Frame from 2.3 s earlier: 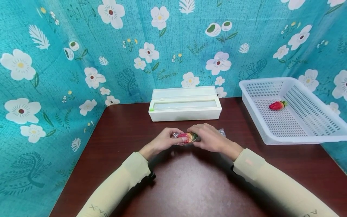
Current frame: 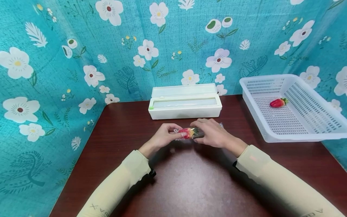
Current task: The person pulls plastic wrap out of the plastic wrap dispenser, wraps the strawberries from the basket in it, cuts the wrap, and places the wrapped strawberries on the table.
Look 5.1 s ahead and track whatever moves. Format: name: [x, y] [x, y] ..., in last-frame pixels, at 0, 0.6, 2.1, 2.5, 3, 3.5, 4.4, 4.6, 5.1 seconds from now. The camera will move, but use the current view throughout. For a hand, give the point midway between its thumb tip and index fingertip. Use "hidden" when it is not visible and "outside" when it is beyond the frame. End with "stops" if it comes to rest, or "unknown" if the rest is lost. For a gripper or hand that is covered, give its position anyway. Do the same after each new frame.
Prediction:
right hand: [195, 134] [205, 129] [197, 134] [198, 133] [198, 134] [201, 134] [196, 138] stops

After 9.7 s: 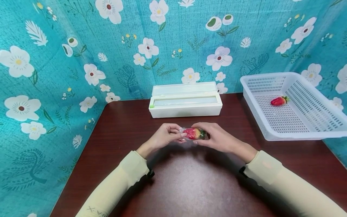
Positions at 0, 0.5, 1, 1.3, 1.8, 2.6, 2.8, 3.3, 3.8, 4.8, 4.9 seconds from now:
plastic-wrapped strawberry: [194, 134] [194, 134] [193, 137] [193, 132] [187, 132] [146, 127] [144, 126] [140, 127] stops
left hand: [188, 135] [191, 137] [190, 135] [187, 134] [190, 134] [150, 129] [147, 127] [142, 127] [144, 127] [160, 112] [161, 112]
right hand: [195, 136] [197, 137] [196, 139] [196, 136] [193, 135] [192, 137] [193, 138] [195, 140] [198, 140] [235, 114] [238, 112]

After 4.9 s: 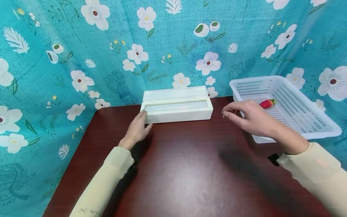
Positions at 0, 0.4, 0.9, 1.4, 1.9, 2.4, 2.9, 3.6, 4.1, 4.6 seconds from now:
green slide cutter of the dispenser: [144, 111] [183, 109] [209, 109] [206, 108] stops
left hand: [151, 117] [189, 116] [215, 116] [183, 109] [174, 112] [173, 109] [169, 110] [165, 105] [163, 105] [155, 106]
right hand: [226, 116] [260, 97] [267, 99] [261, 96] [216, 95] [192, 109] [191, 109] [188, 107] [191, 103] [196, 105]

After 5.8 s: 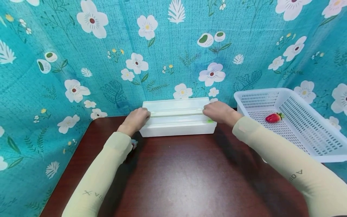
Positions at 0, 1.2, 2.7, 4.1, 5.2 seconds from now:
clear plastic wrap sheet: [177, 118] [177, 105] [178, 133] [179, 162] [178, 163]
left hand: [151, 119] [142, 104] [121, 149] [133, 198] [140, 205]
right hand: [213, 115] [219, 97] [250, 141] [233, 195] [225, 203]

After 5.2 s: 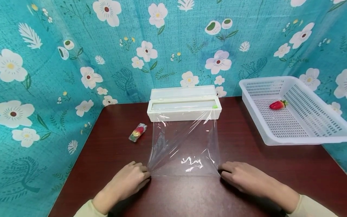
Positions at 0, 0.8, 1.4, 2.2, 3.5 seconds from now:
clear plastic wrap sheet: [185, 145] [185, 152] stops
left hand: [152, 179] [153, 188] [150, 180] [166, 117] [165, 118]
right hand: [228, 179] [229, 184] [229, 169] [223, 111] [262, 92]

